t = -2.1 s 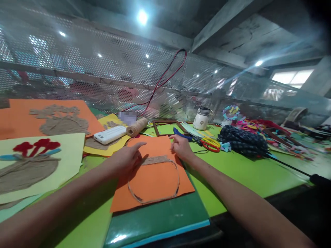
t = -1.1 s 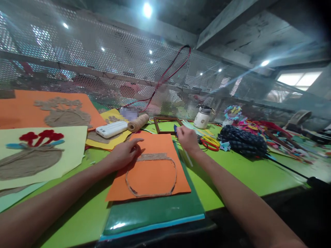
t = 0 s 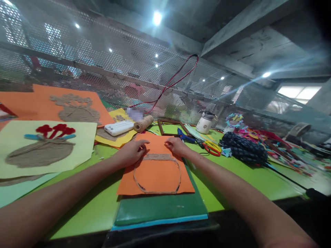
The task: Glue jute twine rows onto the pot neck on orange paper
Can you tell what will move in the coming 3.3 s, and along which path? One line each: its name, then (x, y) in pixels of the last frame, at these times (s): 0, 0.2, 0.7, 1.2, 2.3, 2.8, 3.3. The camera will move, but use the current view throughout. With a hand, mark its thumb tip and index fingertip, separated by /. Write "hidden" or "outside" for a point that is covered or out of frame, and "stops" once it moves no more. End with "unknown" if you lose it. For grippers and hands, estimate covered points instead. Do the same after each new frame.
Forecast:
left hand: (146, 149)/(149, 144) (147, 149)/(150, 144) (151, 141)/(150, 140) outside outside outside outside
right hand: (161, 145)/(161, 140) (164, 142)/(165, 138) outside/(185, 227) outside outside outside outside

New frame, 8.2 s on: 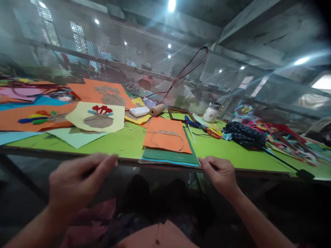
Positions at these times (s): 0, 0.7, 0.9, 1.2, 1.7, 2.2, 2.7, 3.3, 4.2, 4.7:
left hand: (118, 159)/(114, 165) (154, 135)/(150, 134) (154, 134)/(149, 136) (156, 132)/(151, 136) (153, 128)/(149, 134) (152, 132)/(151, 136) (152, 133)/(150, 135) (154, 134)/(150, 137) (153, 134)/(150, 138) (155, 130)/(151, 134)
right hand: (199, 159)/(204, 174) (189, 148)/(185, 135) (186, 142)/(183, 129) (182, 140)/(178, 130) (185, 136)/(182, 128) (183, 140)/(179, 131) (184, 139)/(180, 130) (184, 136)/(181, 130) (185, 136)/(181, 132) (197, 122)/(198, 126)

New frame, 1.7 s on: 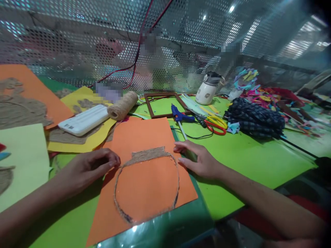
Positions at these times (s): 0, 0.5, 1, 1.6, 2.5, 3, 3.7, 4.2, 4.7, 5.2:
blue hot glue gun with glue stick: (177, 115) (177, 115) (177, 115) (177, 115) (177, 115) (177, 115) (178, 114) (181, 110) (192, 90) (152, 159)
left hand: (116, 163)/(115, 168) (115, 172)/(119, 176) (116, 173)/(115, 174) (120, 177)/(116, 179) (118, 175)/(118, 179) (119, 171)/(115, 176) (116, 165)/(117, 167) (117, 168)/(121, 167) (117, 174)/(118, 174) (117, 172)/(119, 176)
right hand: (179, 159)/(172, 144) (176, 166)/(167, 152) (178, 163)/(168, 152) (177, 159)/(170, 152) (178, 157)/(172, 151) (194, 127)/(198, 132) (178, 120)/(179, 113) (179, 111)/(180, 106) (189, 100)/(184, 104) (155, 170)/(154, 169)

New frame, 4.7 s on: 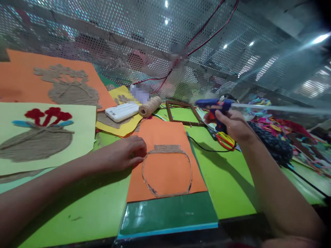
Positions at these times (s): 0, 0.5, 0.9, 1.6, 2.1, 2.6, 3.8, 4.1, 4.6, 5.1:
blue hot glue gun with glue stick: (217, 105) (175, 150) (167, 152) (166, 151) (167, 151) (169, 151) (172, 151) (175, 148) stops
right hand: (214, 112)/(207, 114) (179, 158)/(176, 159) (173, 160)/(160, 150) (170, 159)/(165, 161) (172, 157)/(171, 161) (173, 156)/(172, 162) (176, 157)/(174, 162) (178, 153)/(175, 157) (176, 157)/(172, 160) (175, 154)/(175, 160)

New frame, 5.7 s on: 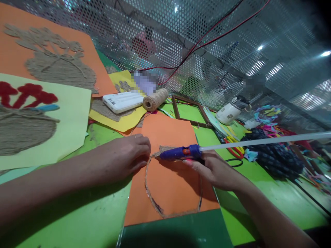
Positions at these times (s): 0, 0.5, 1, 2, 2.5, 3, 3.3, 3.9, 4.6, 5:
blue hot glue gun with glue stick: (182, 153) (189, 152) (186, 152) (189, 150) (185, 148) (184, 148) (184, 149) (190, 148) (189, 150) (196, 151)
left hand: (149, 158)/(147, 163) (149, 158)/(146, 164) (149, 158)/(146, 163) (150, 154)/(147, 159) (235, 139)/(231, 137) (232, 139)/(221, 149) (231, 139)/(225, 148) (150, 140)/(150, 140) (148, 166)/(144, 158) (148, 164)/(144, 156)
right hand: (186, 160)/(183, 167) (192, 159)/(192, 169) (189, 160)/(185, 167) (191, 157)/(193, 165) (190, 155)/(192, 158) unknown

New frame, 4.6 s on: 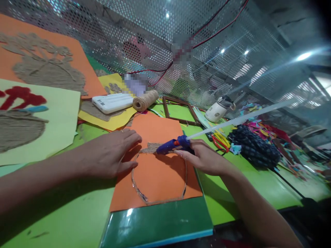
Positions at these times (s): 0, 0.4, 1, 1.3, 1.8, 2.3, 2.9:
blue hot glue gun with glue stick: (174, 145) (180, 145) (178, 144) (186, 143) (178, 142) (182, 143) (188, 143)
left hand: (135, 162)/(132, 155) (135, 160)/(132, 153) (136, 160)/(133, 153) (136, 160)/(134, 153) (139, 156)/(135, 152) stops
right hand: (175, 151)/(173, 155) (183, 150)/(183, 157) (180, 150)/(184, 158) (187, 149)/(194, 157) (179, 149)/(184, 157) (183, 149)/(184, 155) (188, 148)/(193, 155)

